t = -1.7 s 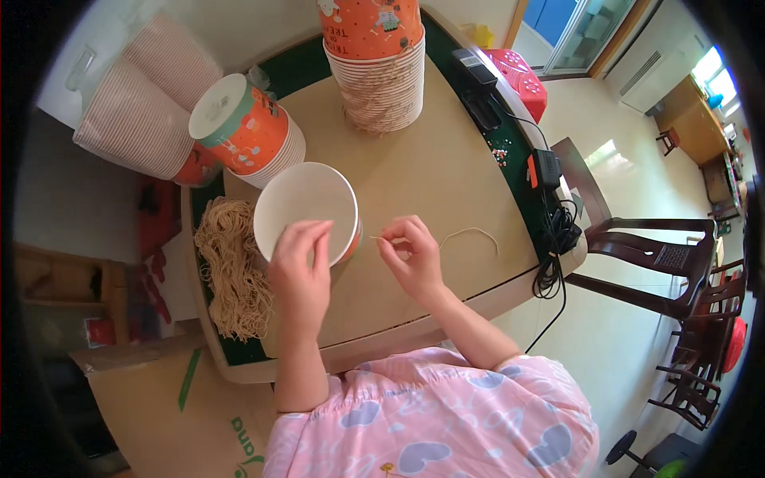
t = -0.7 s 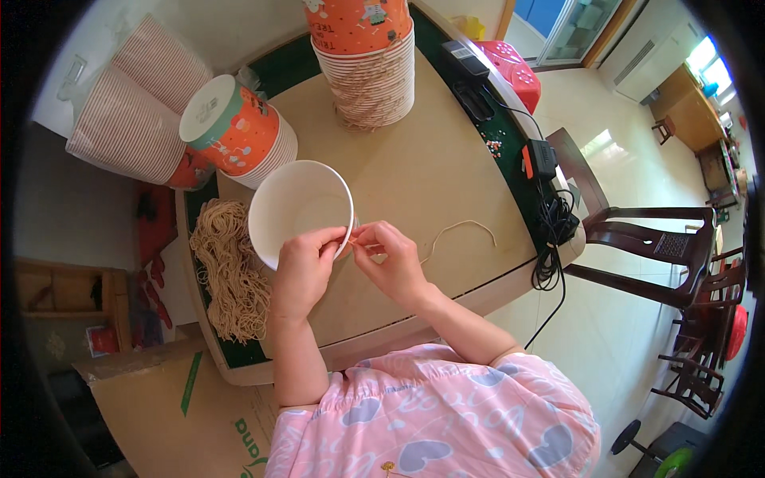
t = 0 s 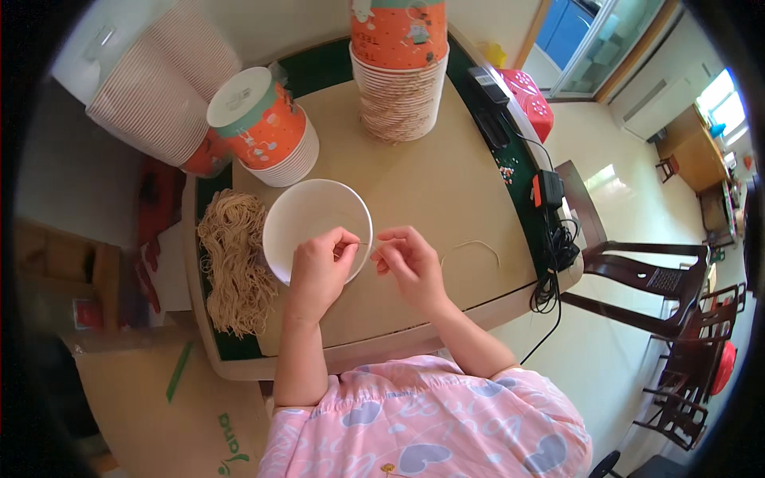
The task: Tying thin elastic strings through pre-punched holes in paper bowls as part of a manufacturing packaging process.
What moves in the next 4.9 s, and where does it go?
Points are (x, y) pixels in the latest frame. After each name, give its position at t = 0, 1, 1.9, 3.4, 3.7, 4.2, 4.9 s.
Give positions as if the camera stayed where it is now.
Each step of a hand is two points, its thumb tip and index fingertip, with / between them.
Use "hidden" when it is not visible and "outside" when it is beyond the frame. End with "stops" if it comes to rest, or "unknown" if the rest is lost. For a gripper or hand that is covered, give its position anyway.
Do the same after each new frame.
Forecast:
orange paper bowl with white interior: (317, 232) (291, 246) (277, 266) stops
thin beige elastic string: (449, 252) (393, 264) (364, 292) (349, 294) (362, 293) (368, 289) (369, 289)
left hand: (354, 245)/(354, 242) (361, 242)/(364, 222) (378, 238)/(375, 236) (363, 234)/(367, 236) (366, 249)/(362, 249) (364, 260)/(361, 258) (357, 257)/(353, 253)
right hand: (382, 251)/(379, 239) (378, 241)/(377, 218) (377, 232)/(373, 224) (368, 240)/(370, 236) (376, 236)/(378, 236) (376, 253)/(369, 251) (377, 250)/(374, 249)

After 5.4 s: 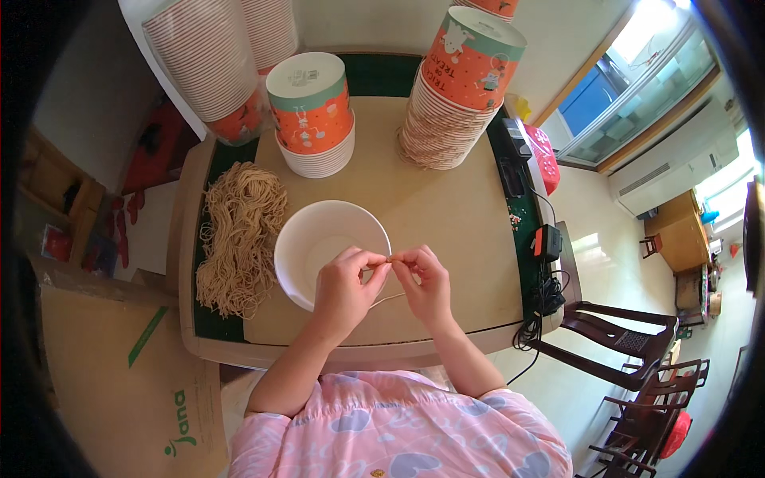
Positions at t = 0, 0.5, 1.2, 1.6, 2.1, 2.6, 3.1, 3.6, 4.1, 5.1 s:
orange paper bowl with white interior: (332, 255) (332, 255) (332, 255) (332, 255) (332, 255) (315, 262) (315, 262) (315, 261) (316, 258) (360, 236)
thin beige elastic string: (377, 302) (368, 308) (370, 307) (368, 307) (368, 306) (365, 305) (366, 306) (364, 307) (367, 307) (364, 238)
left hand: (384, 267)/(381, 265) (370, 265)/(365, 264) (371, 269)/(369, 262) (367, 271)/(364, 262) (363, 271)/(363, 264) (360, 266)/(360, 260) (358, 256)/(354, 261) (364, 259)/(359, 262) (369, 267)/(367, 265) (326, 272)/(338, 251)
right hand: (395, 263)/(394, 260) (389, 268)/(389, 258) (383, 268)/(384, 261) (381, 270)/(384, 265) (380, 270)/(381, 264) (371, 272)/(373, 266) (371, 271)/(371, 268) (375, 268)/(377, 260) (379, 265)/(383, 260) (413, 203)/(410, 199)

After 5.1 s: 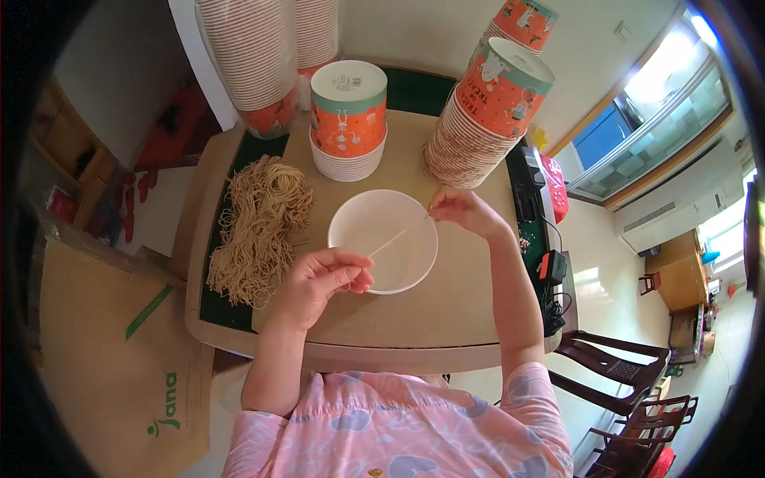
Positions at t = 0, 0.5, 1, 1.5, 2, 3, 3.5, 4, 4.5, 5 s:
thin beige elastic string: (387, 243) (328, 234) (313, 199) (319, 288) (336, 296) (364, 310) (368, 298) (369, 290) stops
left hand: (352, 270)/(365, 251) (321, 236)/(331, 203) (271, 216)/(265, 194) (305, 324)/(322, 314) (353, 331)/(362, 303) (377, 339)/(389, 313) (378, 338)/(385, 316) (400, 334)/(400, 325) (398, 322)/(385, 338) (394, 328)/(390, 335)
right hand: (434, 216)/(431, 212) (409, 284)/(411, 277) (430, 270)/(427, 266) (412, 335)/(403, 323) (392, 341)/(383, 335) (412, 327)/(402, 315) (428, 325)/(445, 280) (400, 339)/(405, 305) (398, 336)/(405, 336) (403, 331)/(405, 330)

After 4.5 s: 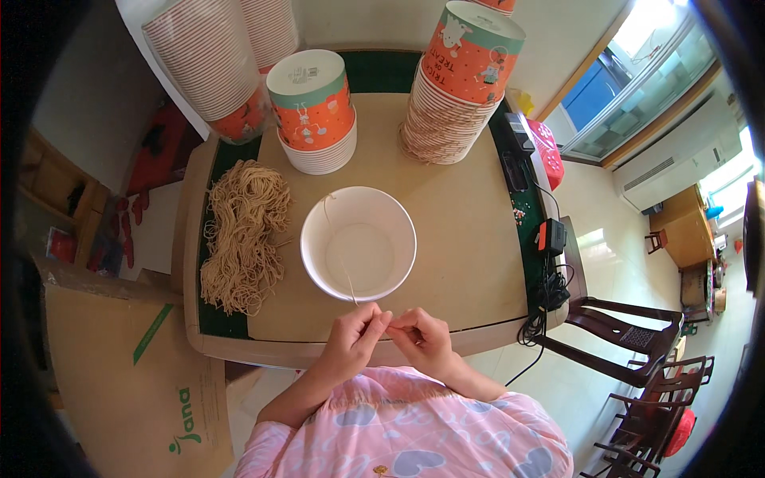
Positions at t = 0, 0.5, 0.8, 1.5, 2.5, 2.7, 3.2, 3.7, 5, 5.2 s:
orange paper bowl with white interior: (359, 244) (359, 244) (359, 244) (359, 244) (333, 223) (334, 223) (341, 220) (347, 218) (357, 230) (358, 234)
thin beige elastic string: (351, 284) (351, 282) (351, 282) (350, 281) (308, 237) (306, 232) (351, 259) (364, 259) (399, 265) (404, 267)
left hand: (385, 314)/(376, 332) (383, 322)/(380, 329) (383, 326)/(379, 328) (376, 324)/(380, 320) (353, 262)/(354, 252) (351, 261)/(353, 251) (366, 258)/(367, 250) (375, 259)/(382, 247) (393, 264)/(399, 257) (396, 263)/(399, 259)
right hand: (389, 329)/(396, 329) (393, 324)/(396, 322) (392, 325)/(394, 322) (387, 321)/(390, 321) (372, 283)/(375, 280) (373, 282)/(377, 279) (376, 286)/(383, 282) (393, 264)/(399, 260) (402, 266)/(407, 262) (406, 269)/(408, 266)

